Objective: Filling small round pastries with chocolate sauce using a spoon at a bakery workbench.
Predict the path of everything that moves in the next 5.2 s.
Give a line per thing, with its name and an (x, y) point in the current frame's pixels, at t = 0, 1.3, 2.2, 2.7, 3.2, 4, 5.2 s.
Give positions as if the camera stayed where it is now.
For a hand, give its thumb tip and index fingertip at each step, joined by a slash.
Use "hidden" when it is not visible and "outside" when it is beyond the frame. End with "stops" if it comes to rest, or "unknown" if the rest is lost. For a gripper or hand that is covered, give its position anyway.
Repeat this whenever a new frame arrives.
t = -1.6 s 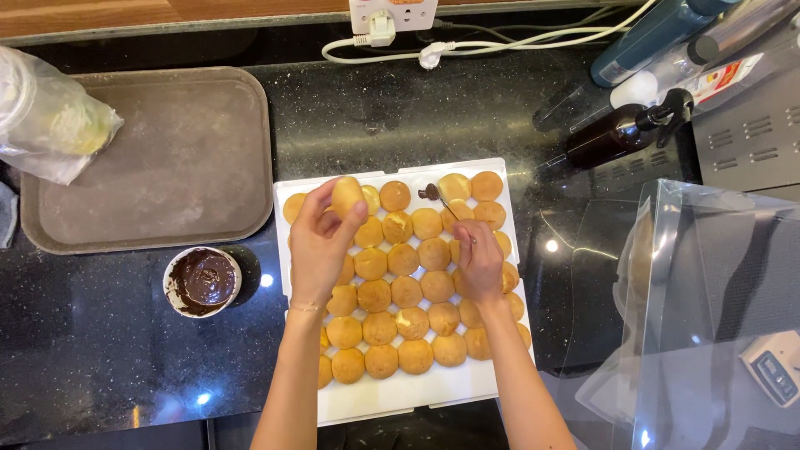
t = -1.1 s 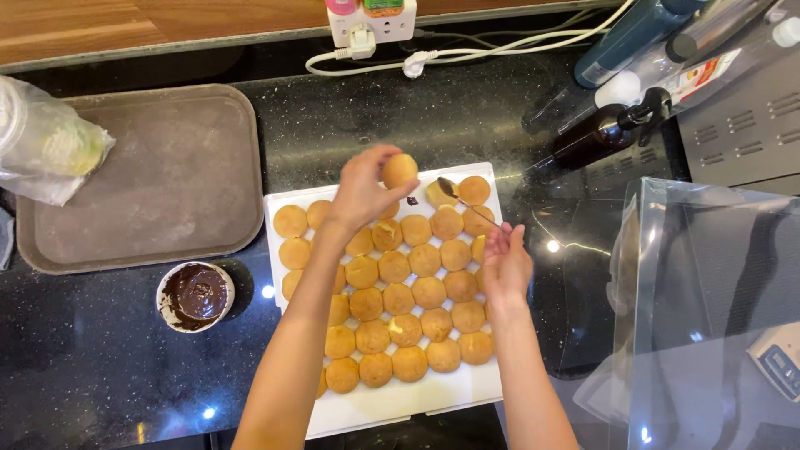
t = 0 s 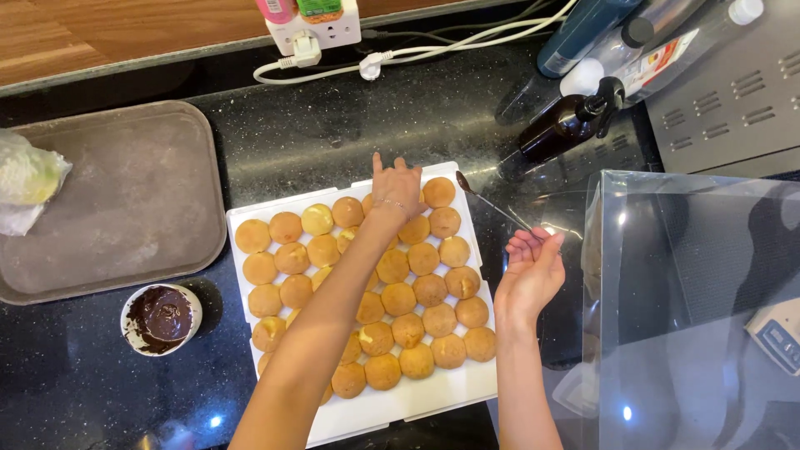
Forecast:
long metal spoon: (495, 206) (421, 214) (481, 206) (381, 216) (194, 303) hidden (176, 315)
round golden pastry: (379, 202) hidden hidden (358, 208) stops
pale yellow round pastry: hidden (370, 163) (393, 169) (161, 223) (56, 314) (37, 319) (399, 198)
left hand: (423, 211)/(416, 179) (361, 143)/(373, 150) (396, 152)/(389, 154) (135, 220)/(178, 195) (55, 317)/(110, 282) (99, 296)/(128, 273) (416, 196)/(401, 184)
right hand: (561, 238)/(535, 233) (433, 240)/(432, 235) (541, 238)/(518, 230) (445, 230)/(420, 231) (209, 315)/(238, 269) (74, 364)/(75, 298) (522, 259)/(505, 231)

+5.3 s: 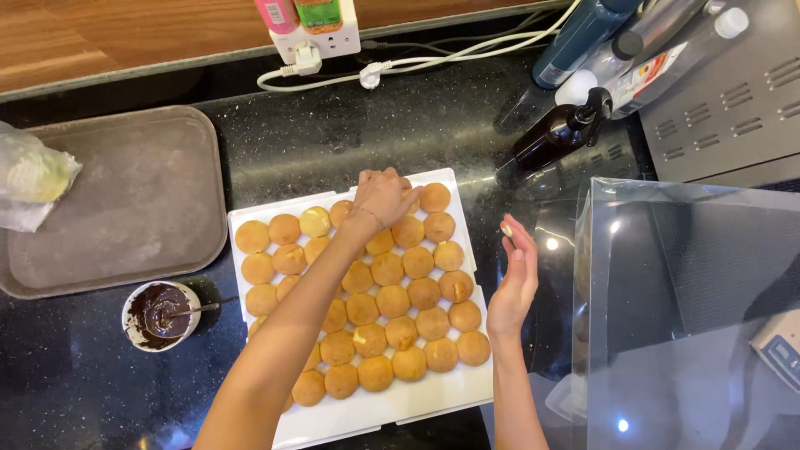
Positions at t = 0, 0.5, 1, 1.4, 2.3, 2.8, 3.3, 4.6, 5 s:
long metal spoon: (200, 307) (200, 307) (200, 307) (200, 307) (200, 307) (198, 309) (197, 309) (492, 208) (494, 201)
round golden pastry: (434, 198) (361, 196) (249, 195) outside outside outside outside (373, 214) (429, 165)
left hand: (422, 193)/(407, 190) (442, 205)/(429, 176) (244, 203)/(263, 184) outside outside outside outside (379, 228)/(372, 201) (439, 173)/(425, 154)
right hand: (521, 250)/(505, 226) (517, 235)/(500, 212) (363, 252)/(355, 229) (8, 289)/outside (59, 369)/(71, 366) (217, 305)/(219, 304) (238, 309)/(237, 310) (522, 215)/(510, 216) (516, 212)/(507, 213)

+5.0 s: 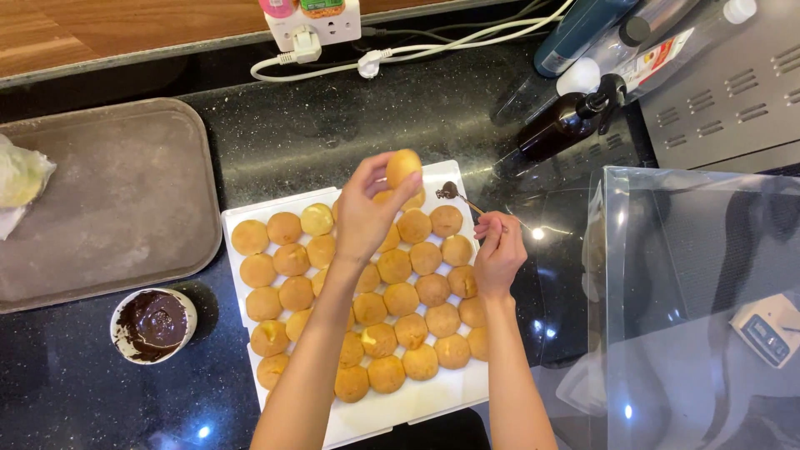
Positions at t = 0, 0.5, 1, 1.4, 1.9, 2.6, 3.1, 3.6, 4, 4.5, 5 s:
long metal spoon: (472, 206) (493, 202) (509, 202) (485, 204) (315, 231) (123, 351) (133, 325) (229, 259) (228, 285) (237, 294) (295, 271)
round golden pastry: (404, 170) (419, 156) (434, 190) (427, 196) stops
round golden pastry: (258, 270) (258, 270) (258, 270) (258, 270) (258, 263) (77, 387) (20, 354) (21, 366) (101, 343) (172, 298) (173, 289)
left hand: (414, 179)/(400, 158) (435, 162)/(411, 143) (446, 191)/(431, 178) (369, 207)/(350, 187) (275, 273)/(228, 244) (71, 396)/(80, 374) outside/(20, 333) outside/(35, 348) (85, 353)/(109, 327) (180, 303)/(179, 285) (194, 290)/(178, 274)
right hand: (495, 217)/(486, 218) (543, 224)/(524, 222) (558, 234)/(540, 230) (547, 226)/(524, 225) (397, 229)/(376, 234) (175, 355)/(173, 351) (200, 299)/(200, 305) (302, 240)/(288, 252) (284, 280)/(283, 284) (276, 294)/(282, 294) (370, 257)/(355, 266)

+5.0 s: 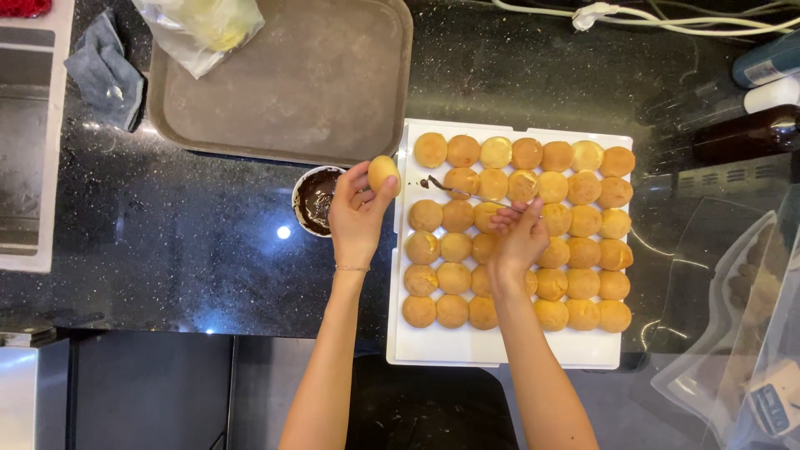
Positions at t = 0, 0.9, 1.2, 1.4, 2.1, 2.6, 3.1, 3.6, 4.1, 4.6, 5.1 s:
long metal spoon: (470, 195) (524, 208) (522, 209) (524, 209) (517, 198) (503, 195) (509, 196) (476, 184) (351, 226) (388, 203) (473, 212)
round golden pastry: (384, 175) (429, 184) stops
round golden pastry: (425, 215) (425, 215) (425, 215) (425, 215) (425, 215) (425, 215) (424, 206) (372, 215) (244, 264) (228, 272) (288, 267)
left hand: (396, 183)/(373, 163) (414, 184)/(397, 165) (396, 184)/(398, 164) (388, 193)/(401, 166) (377, 414)/(370, 398) (420, 228)/(398, 207) (431, 218)/(415, 187) (367, 224)/(370, 200) (240, 269)/(258, 241) (229, 273)/(243, 242) (292, 267)/(291, 239)
right hand: (541, 203)/(515, 208) (582, 233)/(559, 231) (585, 236)/(559, 234) (588, 237)/(562, 233) (591, 227)/(562, 225) (591, 221)/(557, 220) (594, 219)/(558, 217) (554, 206)/(522, 204) (361, 251)/(360, 244) (446, 204)/(425, 208) (532, 226)/(508, 226)

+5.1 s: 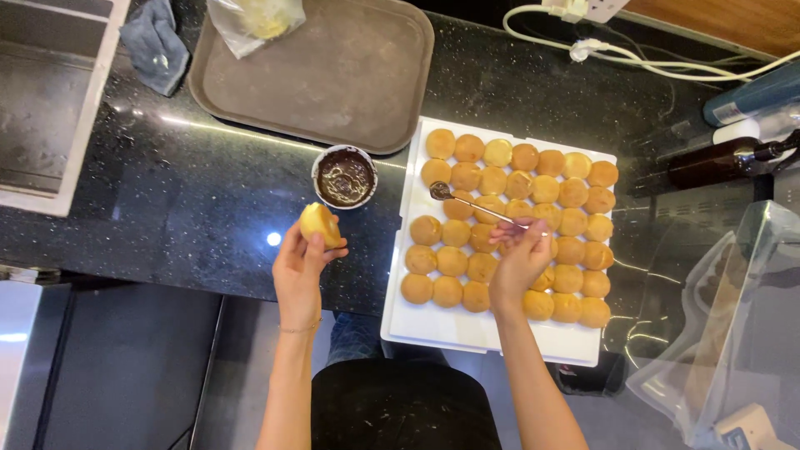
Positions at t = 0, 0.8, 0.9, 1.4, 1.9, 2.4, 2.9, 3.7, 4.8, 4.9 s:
long metal spoon: (478, 207) (463, 222) (467, 217) (491, 213) (515, 220) (522, 220) (521, 234) (449, 250) (498, 226) (477, 214)
round golden pastry: (320, 225) (394, 218) (402, 213) (433, 199) stops
round golden pastry with cream streak: (425, 230) (425, 230) (425, 230) (425, 230) (425, 230) (425, 230) (435, 235) (396, 219) (425, 231) (430, 230)
left hand: (317, 235)/(316, 212) (398, 229)/(390, 209) (407, 226)/(396, 204) (438, 212)/(419, 183) (437, 218)/(419, 191) (435, 237)/(411, 210) (436, 245)/(424, 219) (382, 219)/(400, 214) (426, 232)/(413, 218) (423, 234)/(407, 218)
right hand: (530, 222)/(509, 222) (476, 240)/(475, 239) (491, 237)/(484, 236) (543, 243)/(525, 240) (570, 252)/(548, 247) (580, 251)/(556, 246) (591, 270)/(560, 261) (456, 278)/(458, 272) (561, 255)/(535, 251) (534, 237)/(513, 233)

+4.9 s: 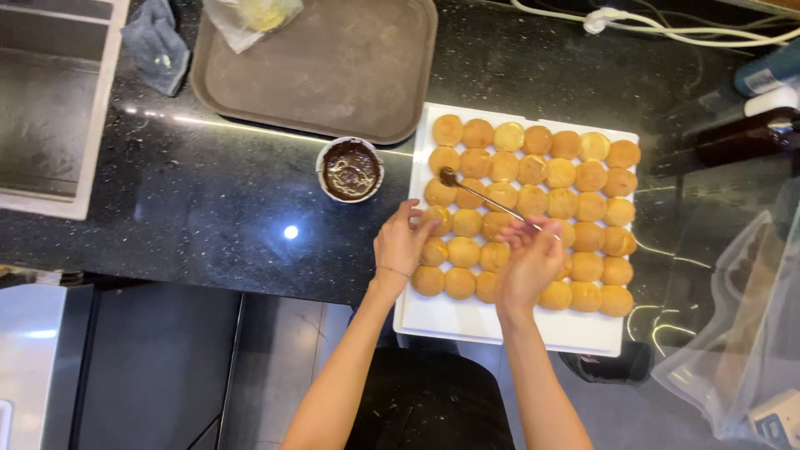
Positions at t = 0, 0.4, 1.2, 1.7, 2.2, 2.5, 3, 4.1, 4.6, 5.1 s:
long metal spoon: (490, 201) (369, 185) (407, 158) (415, 149) (480, 258) (462, 269) (464, 265) (493, 243) (386, 175) (391, 165)
round golden pastry: (432, 251) (434, 250) (437, 247) (344, 259) (364, 239) (384, 238) (392, 240) (429, 241) hidden hidden
left hand: (434, 222)/(417, 206) (439, 252)/(434, 236) (448, 262)/(433, 234) (316, 268)/(349, 247) (335, 241)/(367, 227) (361, 241)/(388, 229) (379, 245)/(393, 230) (447, 253)/(415, 221) (445, 284)/(420, 252) (442, 296)/(430, 260)
right hand: (550, 225)/(528, 220) (379, 205)/(379, 197) (464, 164)/(445, 167) (473, 155)/(452, 158) (547, 278)/(523, 275) (486, 293)/(480, 288) (489, 291)/(484, 287) (547, 265)/(529, 266) (417, 182)/(409, 181) (441, 171)/(424, 175)

